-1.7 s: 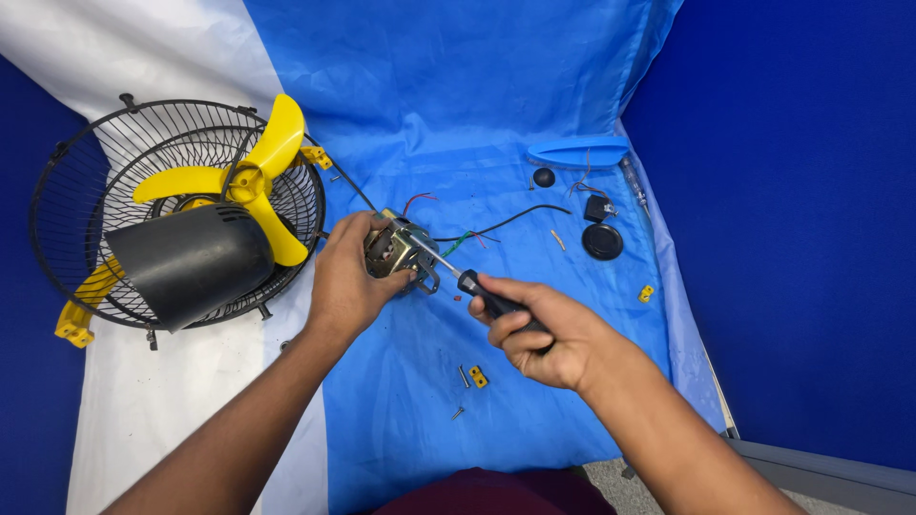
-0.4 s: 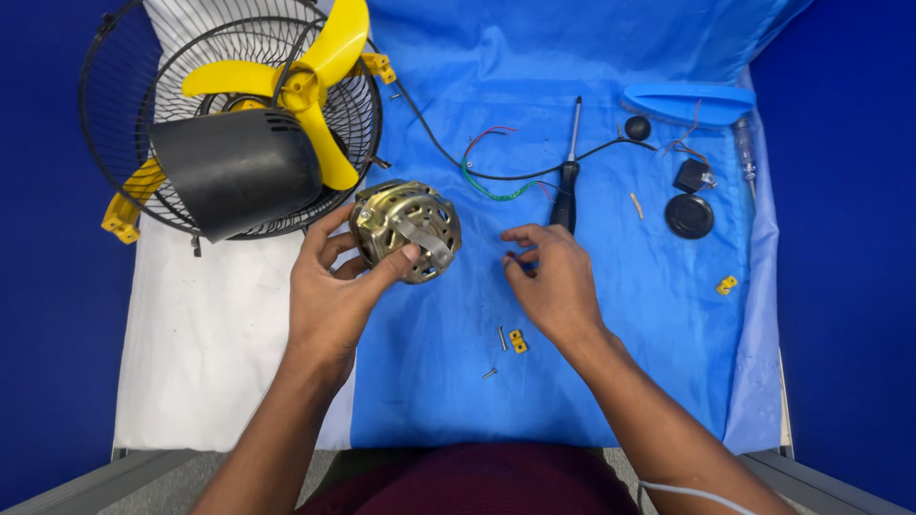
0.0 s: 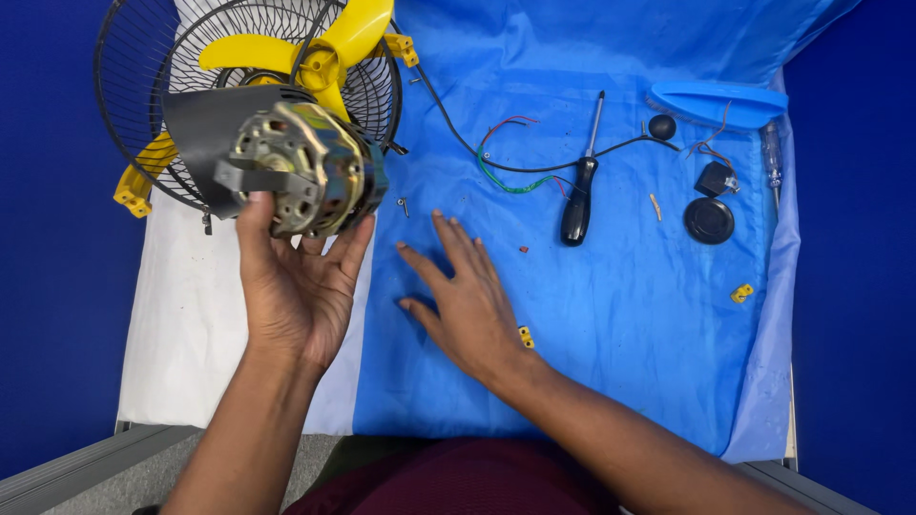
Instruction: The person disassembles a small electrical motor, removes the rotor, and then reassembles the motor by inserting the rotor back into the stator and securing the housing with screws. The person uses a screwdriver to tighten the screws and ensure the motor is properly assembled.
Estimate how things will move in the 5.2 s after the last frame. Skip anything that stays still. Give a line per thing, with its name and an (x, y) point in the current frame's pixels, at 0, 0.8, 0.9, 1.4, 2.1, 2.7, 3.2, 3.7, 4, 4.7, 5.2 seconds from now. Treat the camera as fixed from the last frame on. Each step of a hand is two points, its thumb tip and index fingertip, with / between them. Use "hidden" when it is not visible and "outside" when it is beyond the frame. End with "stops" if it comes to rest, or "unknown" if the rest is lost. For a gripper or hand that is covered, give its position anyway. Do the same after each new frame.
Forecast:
brass-coloured electric motor: (303, 170) (266, 205) (274, 205) (378, 221) (509, 242) (515, 247) (519, 243) (519, 255) (523, 259) (514, 255) (522, 258)
left hand: (259, 188)/(312, 181) (201, 235)/(311, 213) (211, 234)/(321, 213) (349, 230)/(382, 220) (479, 284)/(449, 209) (398, 269)/(366, 230) (371, 267)/(361, 233) (377, 267)/(363, 232) (378, 265)/(363, 231) (431, 246)/(426, 211) (478, 172)/(481, 168)
right hand: (407, 302)/(404, 245) (481, 248)/(468, 209) (429, 280)/(415, 236) (452, 276)/(446, 236) (486, 255)/(522, 188) (488, 277)/(526, 200) (489, 272)/(532, 196) (541, 285)/(579, 271) (513, 319)/(531, 304) (517, 316)/(534, 294) (522, 314)/(559, 293)

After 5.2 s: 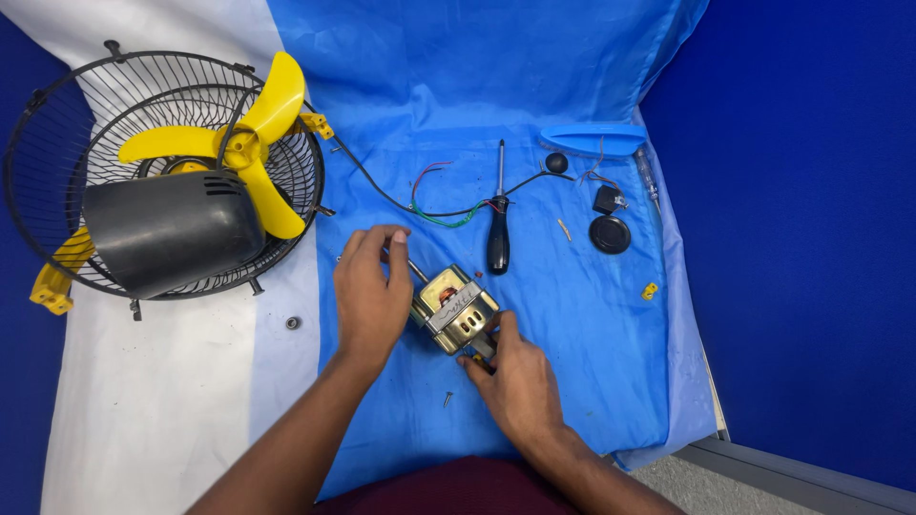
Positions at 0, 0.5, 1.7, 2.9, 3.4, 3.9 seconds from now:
long silver bolt: hidden hidden hidden (480, 298) (535, 298) hidden
left hand: (398, 239)/(401, 234) (398, 205)/(404, 185) (407, 213)/(406, 210) (472, 283)/(462, 271) (451, 363)/(428, 273) (465, 337)/(414, 284)
right hand: (463, 362)/(493, 335) (477, 365)/(489, 350) (488, 353)/(496, 321) (486, 274)/(453, 278) (543, 258)/(528, 283) (513, 276)/(496, 290)

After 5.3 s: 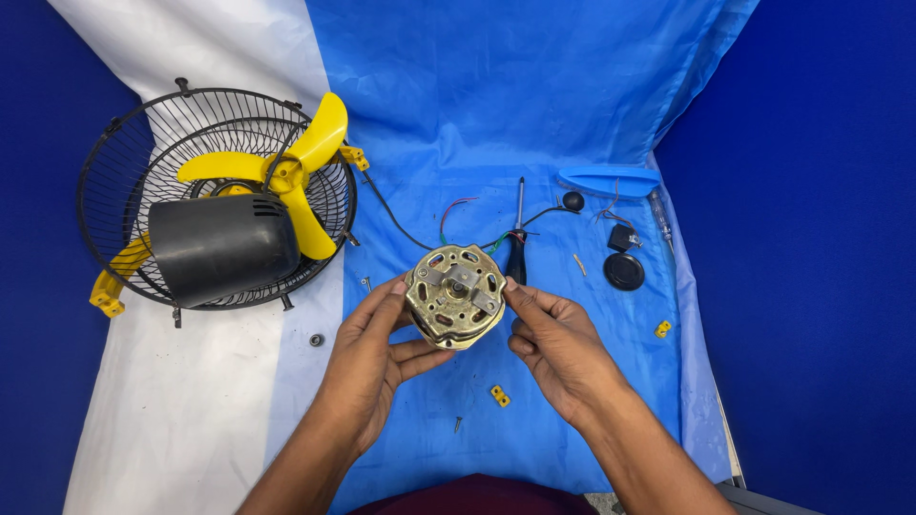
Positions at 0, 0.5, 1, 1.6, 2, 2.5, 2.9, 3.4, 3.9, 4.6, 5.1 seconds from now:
brass-coloured electric motor: (455, 296) (419, 272) (425, 292) (426, 294) (431, 294) (434, 280) (434, 280) (434, 280) (434, 280) (444, 289) (438, 288)
long silver bolt: hidden hidden hidden hidden (501, 285) (478, 307) (474, 312) (469, 303) (442, 297) (443, 297) (434, 298)
left hand: (398, 285)/(427, 280) (362, 284)/(399, 265) (354, 263)/(413, 267) (450, 320)/(385, 300) (450, 316)/(401, 269) (446, 299)/(448, 280) (469, 331)/(466, 307) (465, 323)/(464, 309) (446, 305)/(437, 303) (429, 284)/(440, 267) (424, 283)/(427, 275)
right hand: (511, 284)/(498, 302) (472, 267)/(467, 276) (453, 277)/(461, 269) (444, 292)/(443, 269) (477, 279)/(476, 281) (480, 287)/(453, 286) (482, 299)/(457, 296) (481, 291)/(462, 283) (482, 280)/(467, 278) (457, 315)/(460, 302) (446, 313)/(448, 299)

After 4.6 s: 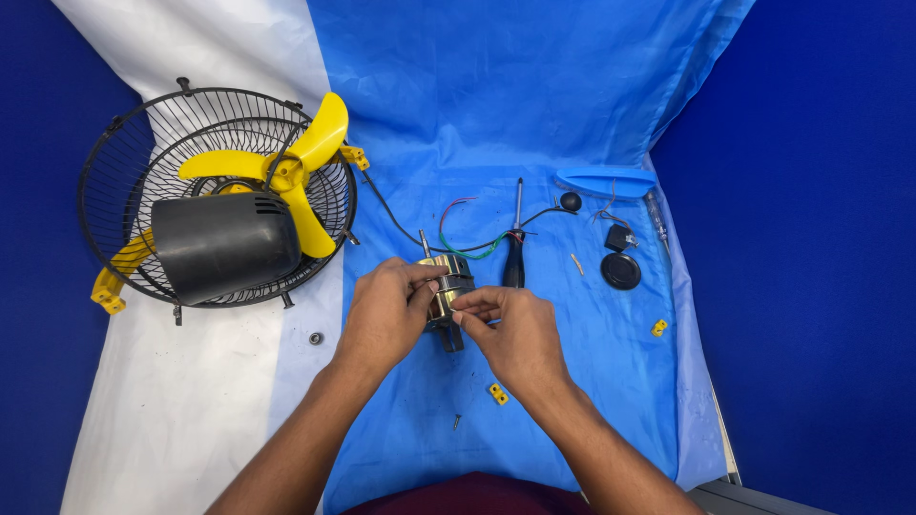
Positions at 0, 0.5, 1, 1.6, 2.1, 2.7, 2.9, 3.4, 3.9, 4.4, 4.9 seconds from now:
brass-coloured electric motor: (445, 289) (440, 288) (438, 288) (436, 292) (431, 291) (430, 296) (430, 298) (431, 302) stops
long silver bolt: (444, 299) (435, 300) (435, 294) (433, 290) (432, 275) (429, 282) (430, 284) (432, 288) (431, 289) (422, 291) (422, 292)
left hand: (430, 286)/(441, 269) (425, 284)/(428, 277) (424, 282)/(428, 278) (423, 283)/(426, 278) (422, 274)/(412, 267) (429, 265)/(420, 260) (424, 269)/(421, 260) (424, 278)/(416, 270) (422, 275)/(411, 271) (417, 272)/(402, 276) (409, 281)/(403, 279)
right hand: (458, 316)/(461, 303) (447, 314)/(449, 300) (441, 306)/(447, 296) (441, 311)/(437, 291) (435, 292)/(435, 263) (432, 296)/(434, 272) (432, 298)/(434, 274) (440, 299)/(438, 275) (438, 300)/(439, 289) (431, 301)/(432, 289) (429, 303)/(430, 290)

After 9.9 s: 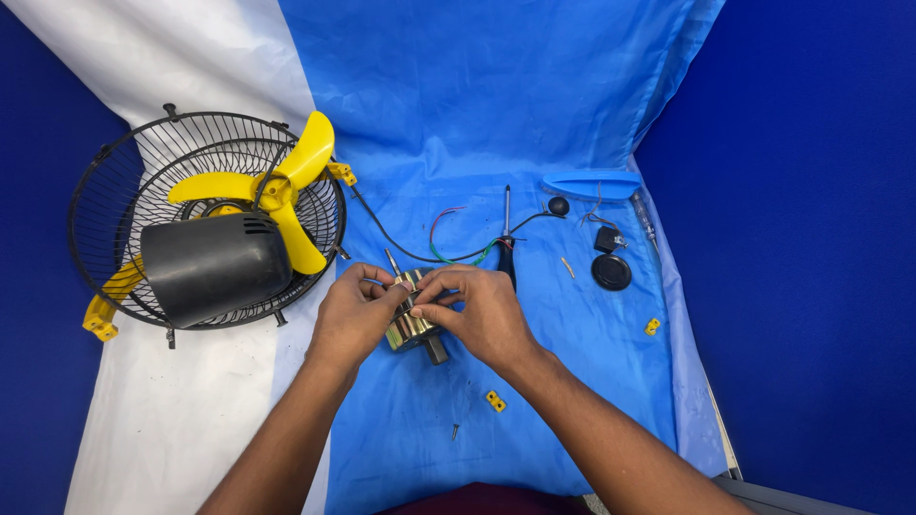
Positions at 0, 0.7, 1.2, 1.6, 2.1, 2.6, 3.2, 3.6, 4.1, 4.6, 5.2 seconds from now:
black-handled screwdriver: (505, 248) (505, 248) (505, 248) (505, 248) (505, 248) (505, 248) (505, 248) (505, 248) (506, 278) (490, 316) (484, 357)
left hand: (406, 287)/(395, 285) (403, 293)/(401, 278) (411, 288)/(399, 284) (406, 295)/(400, 283) (412, 291)/(397, 284) (403, 300)/(396, 287) (402, 299)/(400, 275) (434, 337)/(416, 294) (409, 304)/(398, 280) (414, 295)/(398, 279) (407, 289)/(399, 271)
right hand: (418, 314)/(419, 301) (418, 312)/(419, 301) (417, 315)/(418, 303) (416, 315)/(417, 304) (415, 314)/(416, 303) (415, 315)/(417, 306) (419, 313)/(418, 306) (496, 287)/(522, 260) (522, 298)/(511, 317) (493, 349)/(510, 375) (487, 385)/(507, 416)

